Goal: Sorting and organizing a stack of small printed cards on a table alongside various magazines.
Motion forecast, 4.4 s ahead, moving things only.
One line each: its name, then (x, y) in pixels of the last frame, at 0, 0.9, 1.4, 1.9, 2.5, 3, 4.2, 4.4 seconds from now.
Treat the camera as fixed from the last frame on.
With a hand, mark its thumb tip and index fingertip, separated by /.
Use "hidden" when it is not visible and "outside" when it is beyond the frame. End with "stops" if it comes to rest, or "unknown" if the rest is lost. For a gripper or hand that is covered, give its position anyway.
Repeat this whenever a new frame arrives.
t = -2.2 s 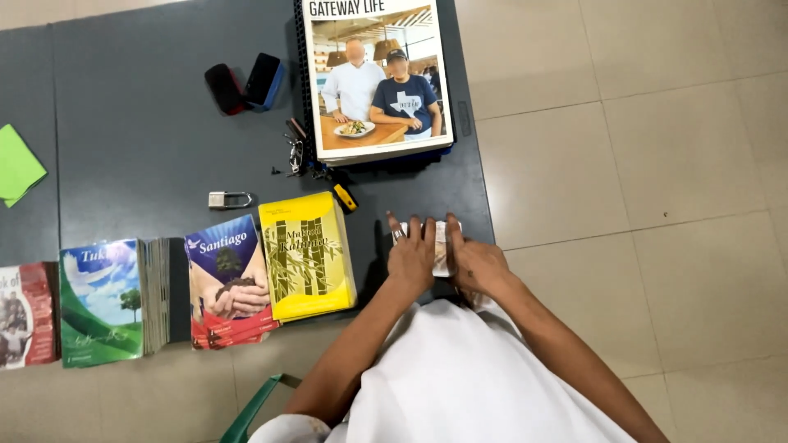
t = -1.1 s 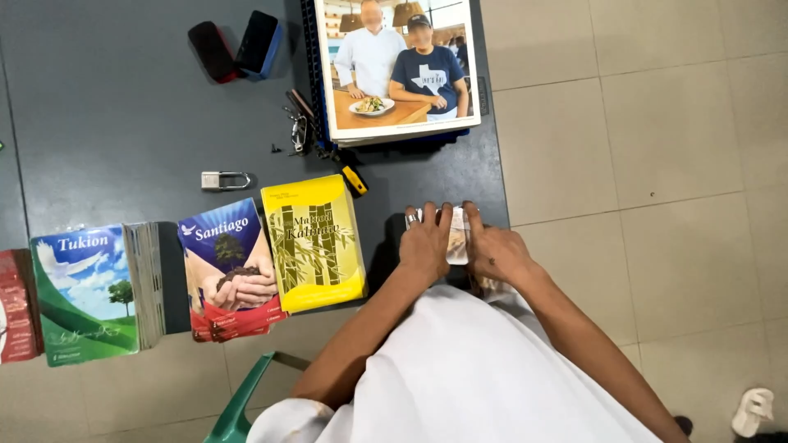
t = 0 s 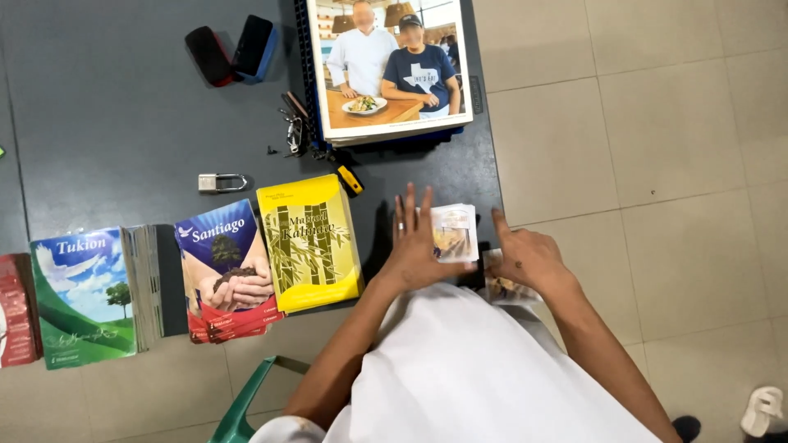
small white picture card: (507, 282) (497, 288) (518, 314) (404, 338) outside outside outside outside
left hand: (469, 270)/(428, 187) (434, 219)/(421, 203) (486, 293)/(478, 256) (388, 332)/(386, 321) outside outside outside outside
right hand: (494, 275)/(499, 208) (476, 273)/(485, 226) (495, 265)/(495, 262) (425, 311)/(412, 268) (181, 438)/(174, 424) outside outside outside

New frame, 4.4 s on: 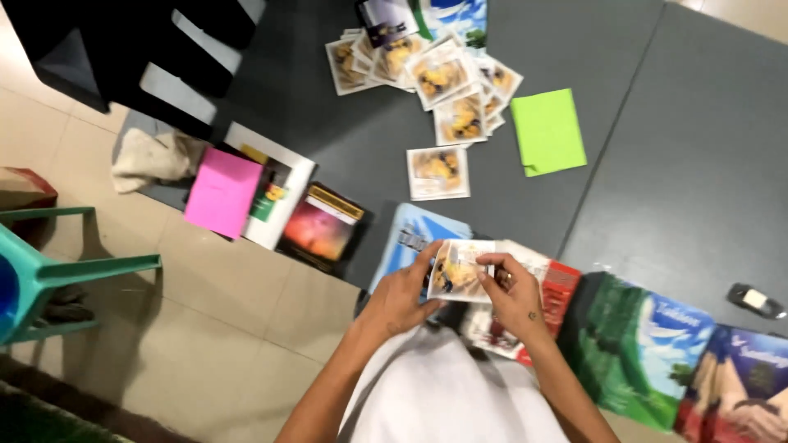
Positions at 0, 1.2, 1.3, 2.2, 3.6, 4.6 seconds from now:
small white picture card: (462, 271) outside outside outside outside hidden
left hand: (440, 303)/(434, 236) outside outside outside outside (548, 381)/(548, 334)
right hand: (480, 275)/(479, 260) outside outside outside outside (560, 394)/(555, 325)

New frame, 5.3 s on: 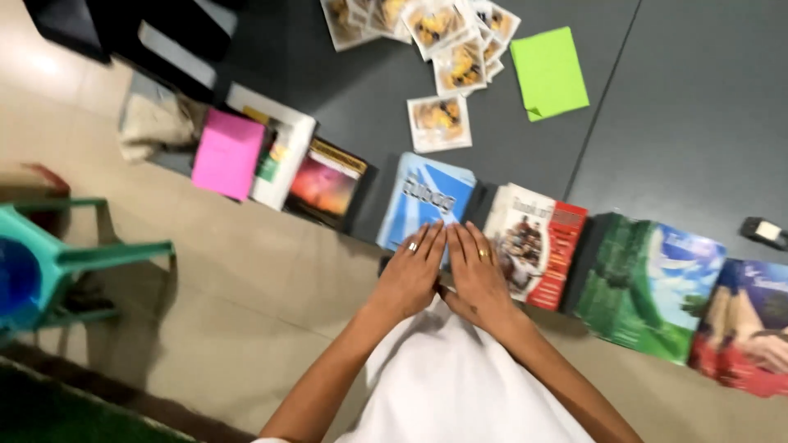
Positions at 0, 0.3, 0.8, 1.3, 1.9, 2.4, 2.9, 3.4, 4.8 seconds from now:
stack of light blue Tubag booklets: (426, 202) (426, 202) (397, 212) (424, 210) (412, 202) (410, 173) stops
thin bunch of blue-green Tukion booklets: hidden hidden outside outside outside outside outside outside (491, 184)
left hand: (432, 275)/(441, 229) (393, 224)/(366, 179) (390, 217)/(369, 194) (401, 214)/(404, 184) (397, 211)/(375, 176) (414, 107)/(407, 65) (436, 33)/outside (433, 42)/outside (466, 214)/(470, 166)
right hand: (439, 288)/(453, 229) (400, 258)/(446, 210) (401, 220)/(428, 214) (422, 223)/(445, 198) (414, 225)/(439, 215) (416, 106)/(437, 80) outside outside (495, 237)/(526, 222)

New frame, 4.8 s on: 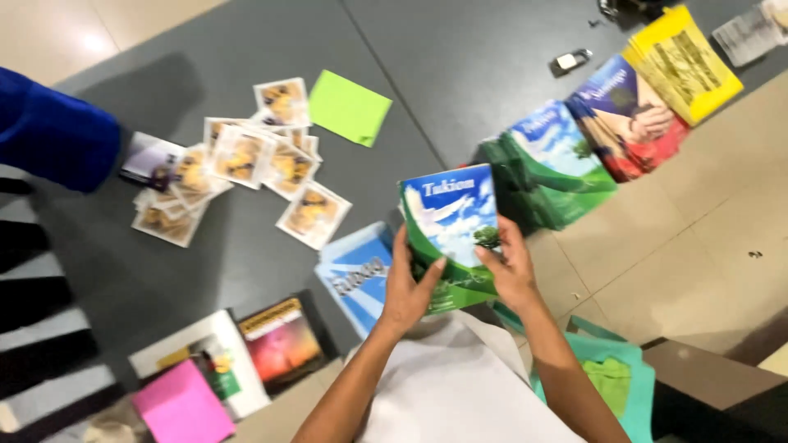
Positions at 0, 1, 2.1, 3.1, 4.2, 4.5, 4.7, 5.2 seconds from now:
thin bunch of blue-green Tukion booklets: (452, 237) (559, 143) (567, 139) hidden hidden (563, 156) (550, 153) (538, 164)
thick stack of blue-green Tukion booklets: (547, 166) (533, 158) (546, 159) (572, 115) (557, 148) (542, 140) (539, 153) (529, 169)
left hand: (443, 262)/(409, 220) (533, 165)/(478, 158) (545, 146)/(488, 163) (580, 161)/(526, 89) (551, 180)/(502, 124) (544, 183)/(491, 128) (545, 176)/(489, 149) (535, 182)/(487, 181)
right hand: (476, 252)/(486, 220) (548, 144)/(579, 110) (561, 149)/(549, 144) (580, 162)/(566, 126) (581, 117)/(547, 120) (556, 177)/(544, 156) (565, 183)/(545, 154) (564, 183)/(545, 155)

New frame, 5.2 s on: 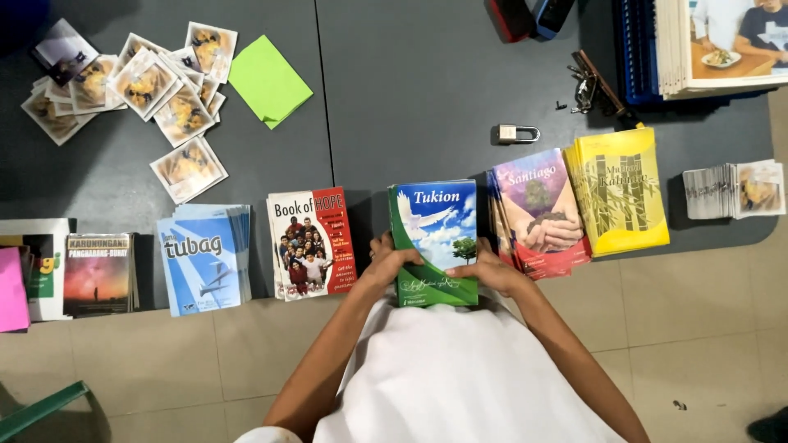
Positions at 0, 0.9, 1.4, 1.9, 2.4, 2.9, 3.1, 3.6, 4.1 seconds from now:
small white picture card: (188, 169) (188, 169) (188, 169) (216, 195) (241, 196) (292, 212) (362, 277) (582, 354) (670, 334)
thin bunch of blue-green Tukion booklets: (437, 244) (442, 238) (435, 261) stops
thick stack of blue-green Tukion booklets: (435, 242) (441, 241) (431, 261) stops
left hand: (420, 261)/(393, 235) (409, 268)/(368, 228) (356, 311)/(344, 284) (207, 220)/(191, 199) (203, 195)/(190, 186) (250, 238)/(247, 241) (317, 287)/(316, 245) (579, 389)/(591, 328) (661, 375)/(699, 305)
right hand: (450, 274)/(459, 234) (439, 257)/(488, 210) (350, 297)/(344, 275) (232, 257)/(237, 238) (228, 241)/(237, 225) (280, 246)/(288, 228) (378, 295)/(383, 277) (595, 381)/(614, 360) (688, 352)/(697, 333)

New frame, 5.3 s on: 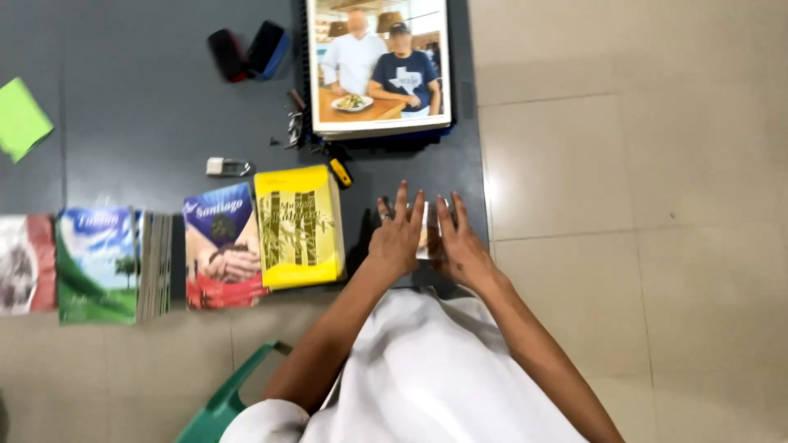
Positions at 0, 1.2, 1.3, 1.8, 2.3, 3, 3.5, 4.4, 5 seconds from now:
small white picture card: outside outside outside outside outside outside outside outside (55, 391)
left hand: (417, 270)/(419, 195) (303, 329)/(273, 283) (273, 353)/(235, 311) (153, 408)/(116, 376) (68, 364)/(33, 330) outside outside outside (104, 381)/(114, 324)
right hand: (441, 262)/(442, 198) (316, 344)/(279, 279) (282, 360)/(241, 304) (165, 412)/(111, 375) (67, 367)/(22, 331) (14, 259)/(10, 230) (28, 220)/(45, 207) outside (113, 397)/(122, 377)

